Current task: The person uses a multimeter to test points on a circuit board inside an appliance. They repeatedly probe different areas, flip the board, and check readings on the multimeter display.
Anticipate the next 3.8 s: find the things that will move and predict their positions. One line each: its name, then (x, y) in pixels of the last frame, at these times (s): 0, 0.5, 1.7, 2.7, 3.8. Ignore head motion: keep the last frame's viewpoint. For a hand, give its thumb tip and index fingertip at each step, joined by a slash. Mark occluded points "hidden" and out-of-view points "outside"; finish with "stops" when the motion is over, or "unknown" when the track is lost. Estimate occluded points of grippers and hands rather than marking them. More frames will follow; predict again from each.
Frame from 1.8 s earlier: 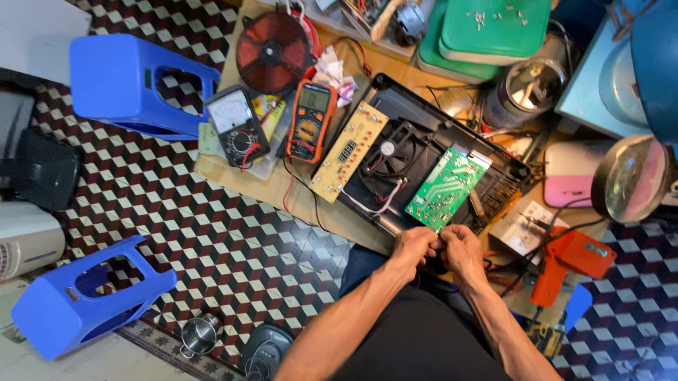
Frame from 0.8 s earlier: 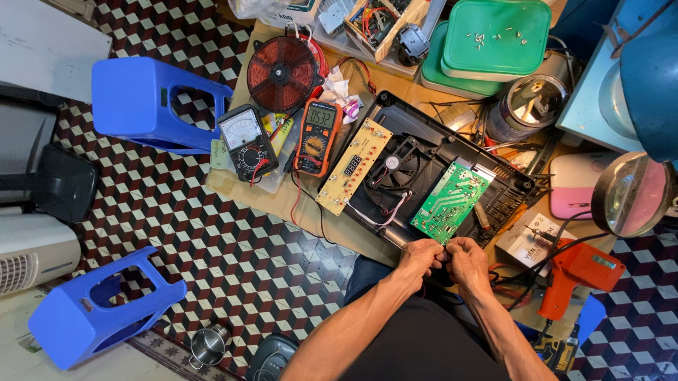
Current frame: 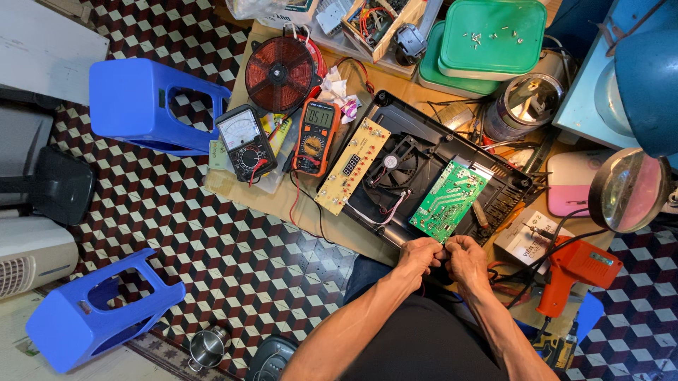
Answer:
green circuit board with heatsink: (449, 199) (449, 199) (449, 199) (453, 197) (419, 181)
small wooden-handled brush: (480, 214) (480, 214) (480, 214) (482, 210) (420, 237)
left hand: (439, 246)/(441, 249) (439, 246)/(440, 249) (437, 247)/(439, 252) (445, 240)/(425, 211) (393, 219)/(395, 212)
right hand: (449, 244)/(448, 242) (451, 243)/(448, 242) (449, 244)/(445, 243) (485, 221)/(495, 219) (424, 249)/(433, 241)

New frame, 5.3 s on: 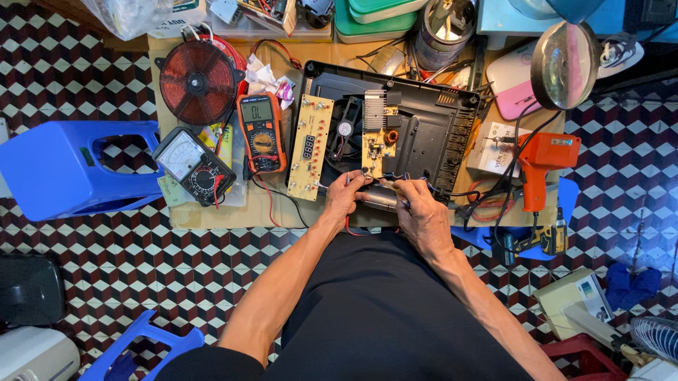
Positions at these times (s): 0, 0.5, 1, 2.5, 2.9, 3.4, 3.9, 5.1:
right hand: (399, 201)/(396, 184) (398, 204)/(394, 184) (394, 201)/(392, 184) (384, 183)/(407, 197) (385, 184)/(405, 195) (388, 187)/(402, 190) (390, 191)/(400, 188) (409, 187)/(416, 185)

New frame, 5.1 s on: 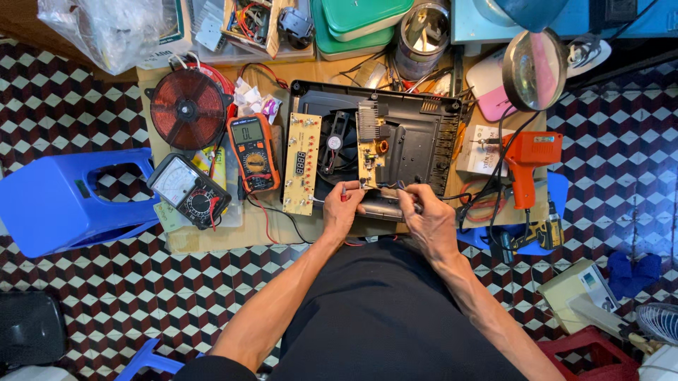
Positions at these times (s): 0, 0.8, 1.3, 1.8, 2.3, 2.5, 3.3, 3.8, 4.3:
green circuit board with heatsink: (370, 144) (398, 162) (404, 157) stops
red multimeter probe: (345, 196) (382, 211) (403, 220) (405, 220) (408, 226) stops
black multimeter probe: hidden hidden (432, 210) (469, 172) (438, 204) stops
small wooden-handled brush: (392, 193) (444, 160) (458, 153) stops
left hand: (362, 190)/(361, 185) (403, 207)/(398, 196) (399, 207)/(396, 202) (402, 204)/(402, 203) (409, 201)/(413, 201) stops
right hand: (402, 194)/(408, 192) (448, 163)/(452, 162) (427, 217)/(430, 221) (464, 162)/(450, 163) (423, 192)/(419, 194) stops

